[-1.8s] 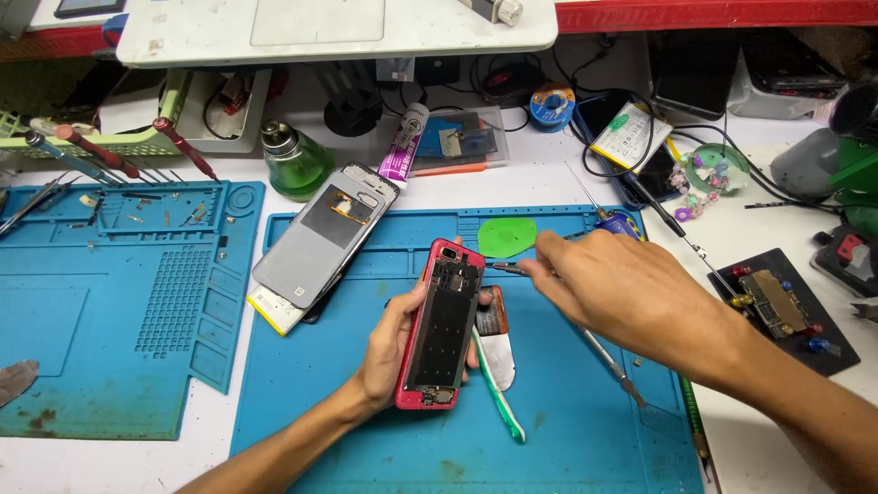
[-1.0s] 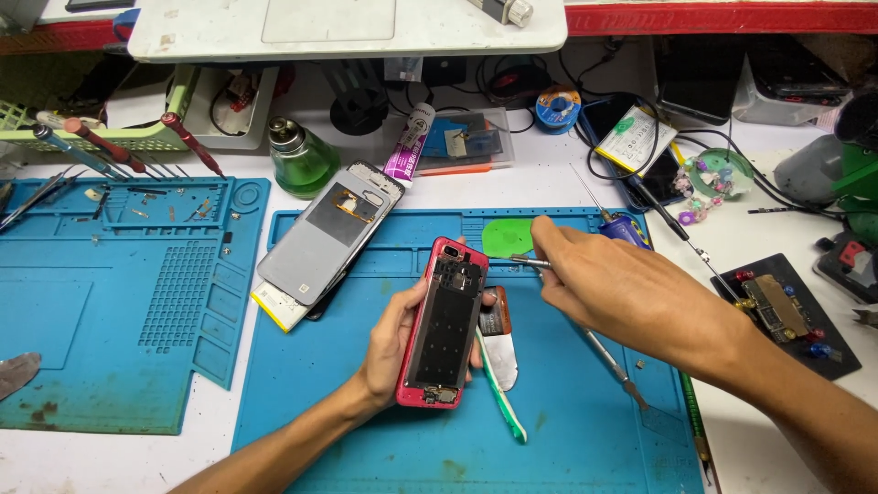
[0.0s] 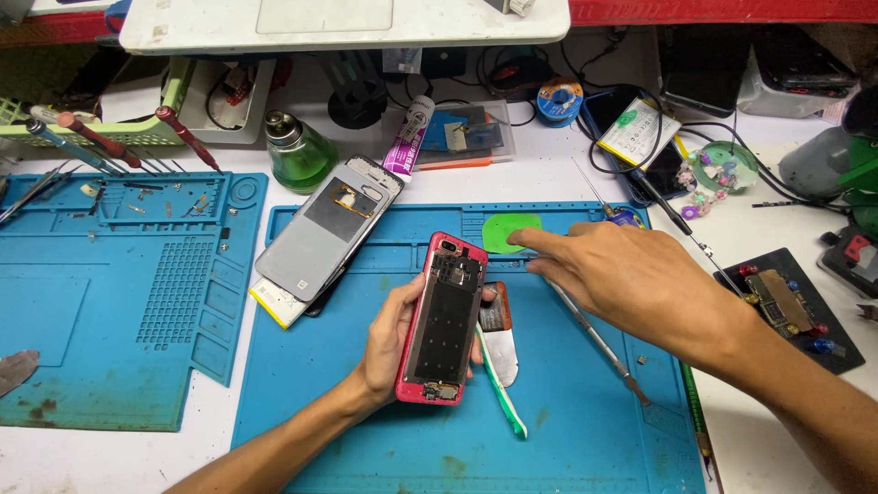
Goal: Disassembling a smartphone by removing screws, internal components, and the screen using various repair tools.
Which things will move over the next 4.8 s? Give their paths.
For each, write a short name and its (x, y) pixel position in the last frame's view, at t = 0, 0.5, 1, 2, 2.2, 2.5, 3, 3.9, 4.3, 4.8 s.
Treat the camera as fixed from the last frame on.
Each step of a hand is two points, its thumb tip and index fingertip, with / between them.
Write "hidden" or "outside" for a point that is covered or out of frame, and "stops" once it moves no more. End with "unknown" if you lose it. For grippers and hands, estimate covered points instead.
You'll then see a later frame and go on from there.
red smartphone: (442, 320) (443, 321) (443, 322) (447, 323) (447, 323) (446, 323) (444, 323) (447, 321) (442, 312) (414, 272)
silver precision screwdriver: (536, 251) (536, 264) (534, 264) (537, 271) (544, 276) (538, 271) hidden hidden (538, 242) (527, 294)
left hand: (424, 276)/(490, 286) (426, 278)/(495, 295) (427, 277)/(497, 297) (431, 280)/(500, 297) (428, 281)/(498, 300) (430, 280)/(497, 301) (426, 282)/(492, 294) (421, 270)/(497, 306) (409, 263)/(487, 288) (440, 272)/(458, 253)
right hand: (534, 270)/(516, 237) (527, 277)/(513, 252) (525, 276)/(511, 253) (517, 289)/(548, 253) (528, 307)/(538, 248) (534, 286)/(555, 274) (534, 267)/(516, 258) (525, 257)/(501, 224) (534, 258)/(530, 236) (522, 313)/(523, 296)

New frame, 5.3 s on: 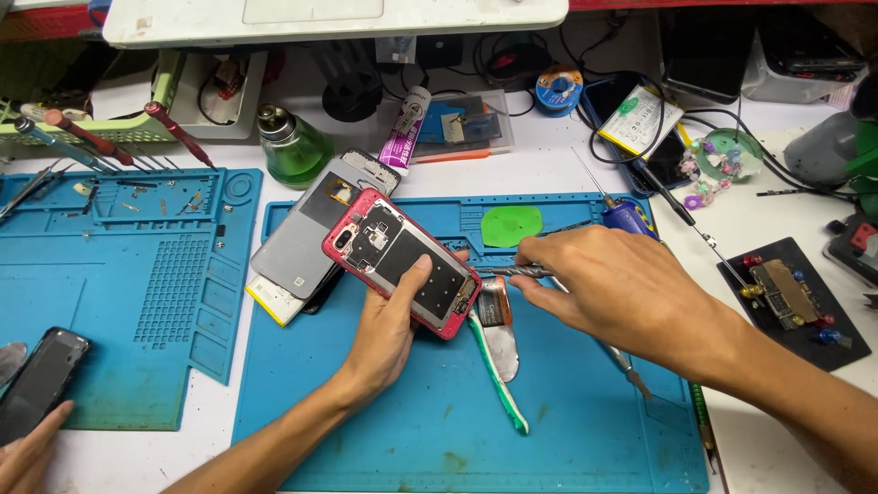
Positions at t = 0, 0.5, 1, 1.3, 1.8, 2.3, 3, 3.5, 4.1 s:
red smartphone: (402, 263) (336, 254) (399, 264) stops
silver precision screwdriver: (528, 272) (465, 317) (554, 246) (528, 275) (526, 275) (514, 274) (501, 281) (500, 276) (518, 281)
green and white toothbrush: (495, 376) (506, 386) (553, 232) hidden hidden hidden hidden hidden hidden
left hand: (426, 259)/(442, 245) (353, 247)/(330, 220) (429, 264)/(449, 249) (441, 274)/(442, 249) (438, 268)/(442, 250) (440, 270)/(402, 214) (442, 271)/(442, 250) (444, 272)/(417, 220) (441, 268)/(438, 240)
right hand: (521, 283)/(537, 275) (474, 348)/(486, 326) (546, 283)/(576, 261) (515, 287)/(536, 283) (509, 286)/(536, 286) (509, 258)/(574, 300) (512, 292)/(527, 289) (506, 274)/(552, 293) (506, 311)/(522, 266)

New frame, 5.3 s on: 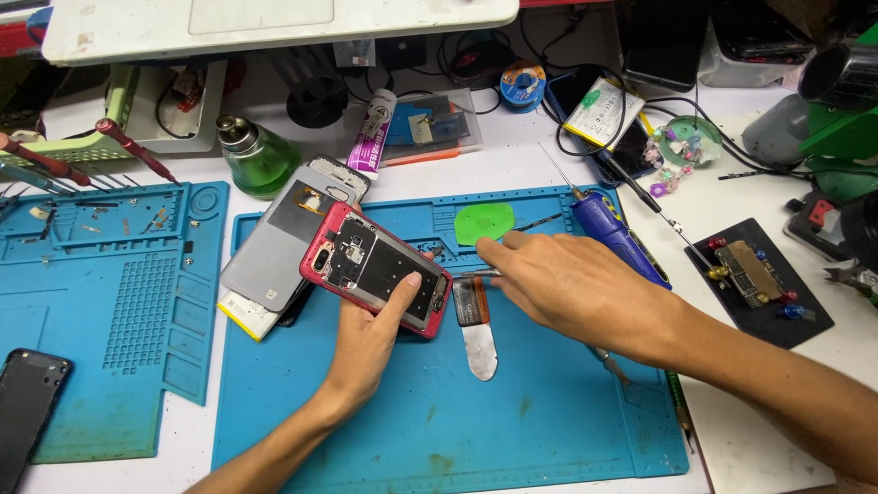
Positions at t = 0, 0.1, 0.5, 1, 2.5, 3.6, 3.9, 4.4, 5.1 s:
red smartphone: (376, 270) (376, 271) (385, 277) (392, 278) (414, 259) stops
silver precision screwdriver: (490, 273) (499, 257) (462, 273) (449, 287) (498, 247) (529, 275) (535, 275) (537, 274) (554, 264)
left hand: (421, 277)/(417, 249) (421, 277)/(414, 250) (417, 278)/(425, 263) (422, 280)/(421, 260) (445, 264)/(445, 255) (443, 258)/(451, 241) (451, 248)/(463, 249) (452, 248)/(459, 252) (447, 254)/(457, 245)
right hand: (507, 279)/(486, 252) (530, 264)/(497, 237) (474, 290)/(475, 273) (465, 301)/(464, 275) (499, 260)/(499, 244) (535, 283)/(524, 274) (534, 282)/(523, 272) (533, 279)/(524, 275) (537, 271)/(528, 270)

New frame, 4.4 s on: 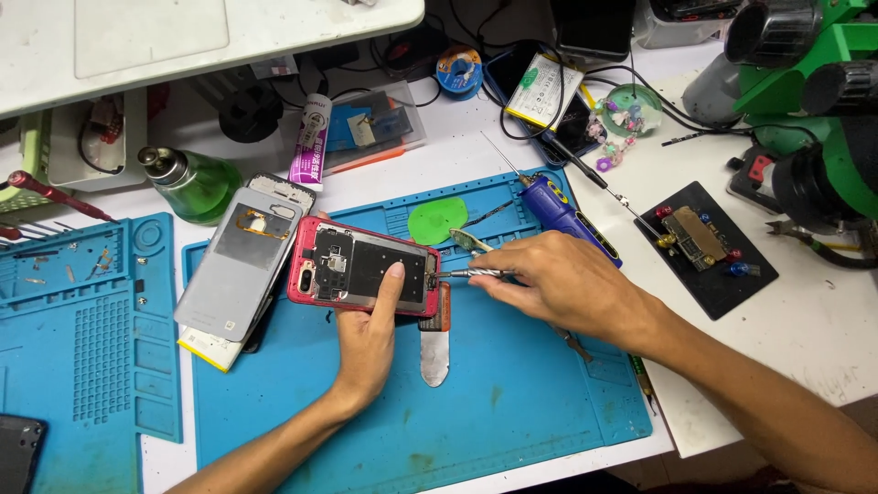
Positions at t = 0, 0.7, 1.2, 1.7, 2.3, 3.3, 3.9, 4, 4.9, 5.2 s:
silver precision screwdriver: (487, 272) (498, 263) (481, 272) (469, 277) (476, 274) hidden hidden hidden hidden (495, 269)
left hand: (396, 261)/(405, 262) (393, 266)/(404, 254) (399, 262)/(419, 269) (401, 257)/(428, 270) (409, 275)/(409, 248) (404, 273)/(407, 252) (406, 274)/(410, 255) stops
right hand: (483, 278)/(475, 274) (481, 274)/(476, 270) (483, 253)/(508, 295) (479, 264)/(506, 282) (478, 270)/(505, 278) (482, 266)/(482, 248) (475, 264)/(495, 251) (498, 261)/(478, 250) (513, 254)/(471, 221) (496, 280)/(494, 267)

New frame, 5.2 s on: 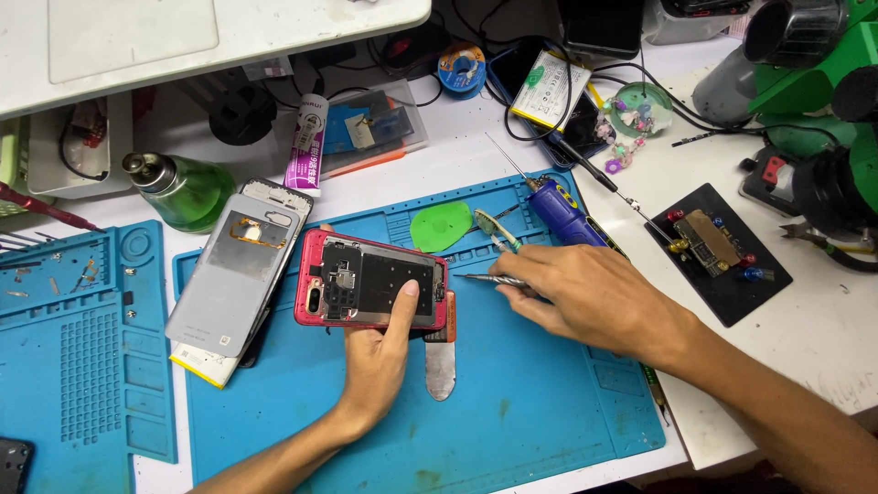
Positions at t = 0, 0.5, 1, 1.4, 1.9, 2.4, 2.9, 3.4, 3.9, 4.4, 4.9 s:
silver precision screwdriver: (503, 280) (502, 299) (502, 303) (499, 308) (472, 301) (495, 288) (494, 293) (493, 298) (492, 303) (468, 311) (493, 312)
left hand: (413, 287)/(419, 268) (415, 287)/(419, 271) (416, 288)/(419, 270) (416, 289)/(423, 269) (416, 288)/(420, 274) (411, 287)/(416, 272) (399, 284)/(400, 261) (402, 290)/(407, 267) (413, 293)/(418, 297) (413, 292)/(414, 272) (412, 291)/(408, 269)
right hand: (505, 292)/(502, 278) (499, 316)/(486, 299) (489, 315)/(533, 312) (491, 326)/(513, 300) (491, 308)/(526, 308) (514, 301)/(518, 295) (476, 272)/(476, 258) (495, 258)/(487, 234) (492, 318)/(496, 307) (483, 313)/(516, 324) (486, 330)/(497, 304)

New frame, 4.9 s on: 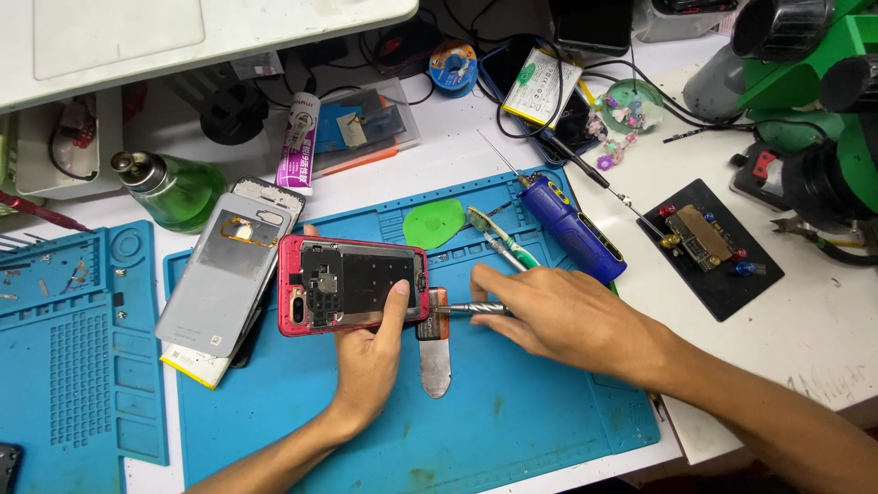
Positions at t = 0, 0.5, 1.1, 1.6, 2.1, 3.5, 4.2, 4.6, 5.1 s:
red smartphone: (353, 285) (353, 286) (354, 286) (355, 285) (356, 284) (353, 286) (361, 294) (428, 316) (413, 255)
silver precision screwdriver: (484, 309) (468, 307) (485, 312) (457, 308) (489, 308) hidden (496, 255) (525, 287) (581, 349)
left hand: (403, 288)/(399, 267) (404, 285)/(335, 237) (405, 286)/(355, 238) (405, 285)/(333, 235) (406, 284)/(362, 238) (402, 287)/(372, 243) (405, 293)/(366, 243) (437, 307)/(450, 262) (407, 287)/(316, 199)
right hand: (478, 327)/(488, 301) (471, 303)/(519, 324) (479, 330)/(491, 303) (472, 311)/(511, 316) (469, 341)/(475, 294) (484, 259)/(476, 246) (518, 291)/(522, 282) (505, 338)/(445, 336) (440, 331)/(426, 318)

